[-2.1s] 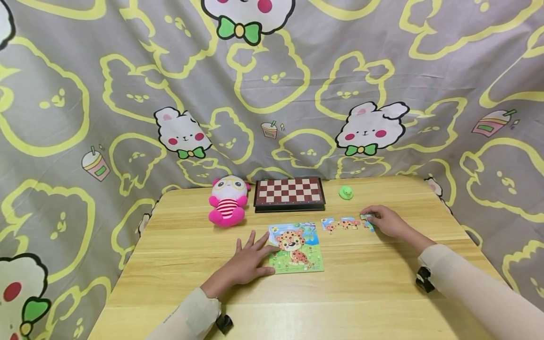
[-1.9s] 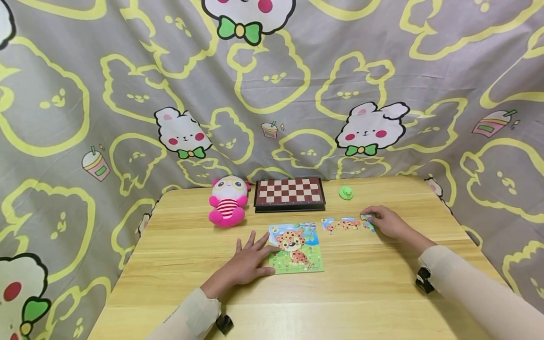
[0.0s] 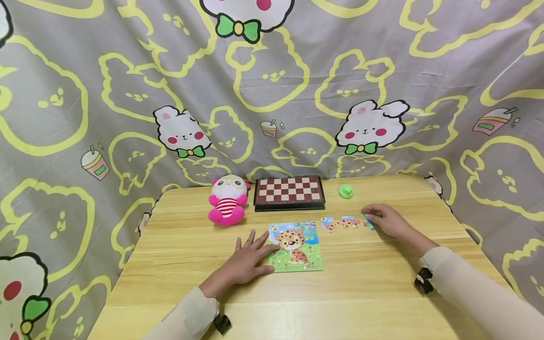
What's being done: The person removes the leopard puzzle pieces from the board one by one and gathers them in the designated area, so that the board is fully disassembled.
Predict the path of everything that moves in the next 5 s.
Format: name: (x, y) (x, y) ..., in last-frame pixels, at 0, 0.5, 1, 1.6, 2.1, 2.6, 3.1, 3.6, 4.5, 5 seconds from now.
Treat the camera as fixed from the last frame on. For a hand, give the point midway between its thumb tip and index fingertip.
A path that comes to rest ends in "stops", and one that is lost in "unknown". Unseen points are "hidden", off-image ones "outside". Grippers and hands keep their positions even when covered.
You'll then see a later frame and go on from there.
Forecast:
right hand: (366, 214) (365, 214) (354, 217) (333, 226) (316, 232) (301, 235) (288, 240) (284, 245) stops

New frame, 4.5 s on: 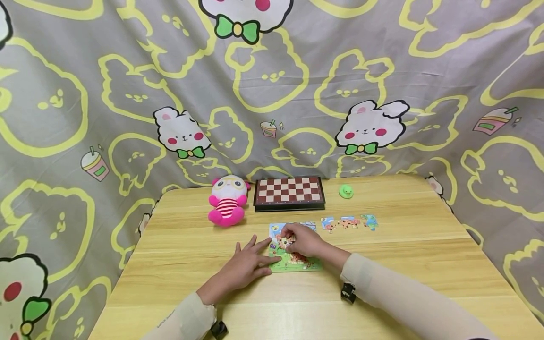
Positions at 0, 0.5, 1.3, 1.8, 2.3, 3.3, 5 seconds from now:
leopard cheek edge puzzle piece: (279, 244) (279, 243) (280, 243) (283, 242) (292, 242) (313, 241) (333, 242)
right hand: (284, 247) (285, 244) (286, 242) (290, 241) (297, 240) (316, 239) (338, 240)

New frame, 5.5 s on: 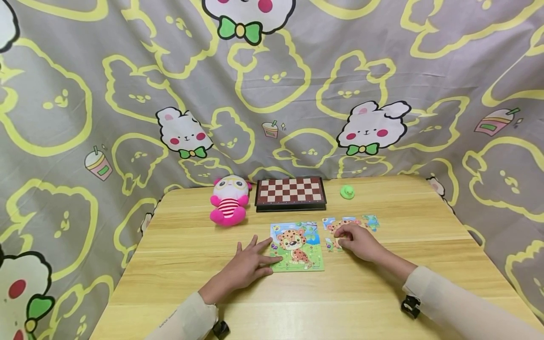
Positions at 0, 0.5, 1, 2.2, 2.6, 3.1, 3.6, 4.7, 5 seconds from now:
right hand: (339, 241) (338, 241) (336, 240) (307, 243) (299, 245) (295, 245) (295, 247) (295, 243) (295, 240)

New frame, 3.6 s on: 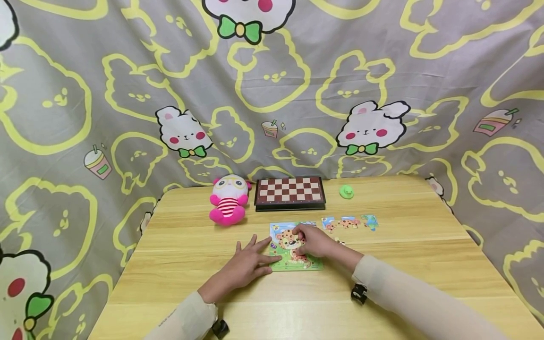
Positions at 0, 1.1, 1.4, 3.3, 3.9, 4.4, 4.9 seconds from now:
leopard face center puzzle piece: (295, 244) (295, 242) (293, 241) (320, 240) (341, 238) (354, 237) (355, 241)
right hand: (294, 246) (295, 242) (295, 239) (322, 234) (341, 232) (354, 232) (355, 235)

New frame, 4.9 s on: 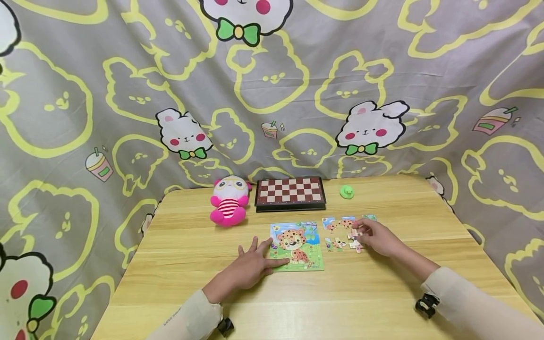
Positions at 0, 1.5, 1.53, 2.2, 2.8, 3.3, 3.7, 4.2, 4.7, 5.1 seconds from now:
right hand: (356, 235) (356, 238) (356, 238) (355, 238) (342, 237) (330, 238) (321, 239) (312, 243) (309, 246) (308, 247)

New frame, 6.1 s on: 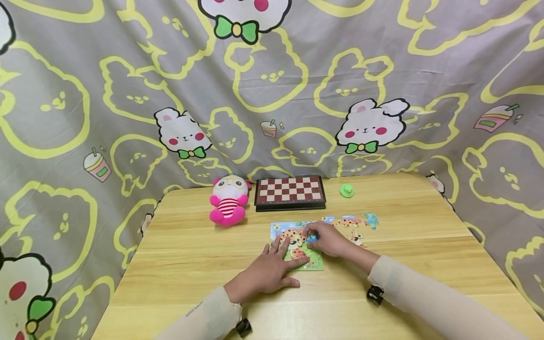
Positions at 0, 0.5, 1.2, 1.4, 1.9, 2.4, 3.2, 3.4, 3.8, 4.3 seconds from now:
green and blue edge puzzle piece: (312, 241) (312, 239) (320, 239) (324, 239) (338, 239) (351, 238) (374, 237) stops
right hand: (306, 244) (306, 240) (316, 237) (321, 236) (334, 235) (348, 234) (373, 232) stops

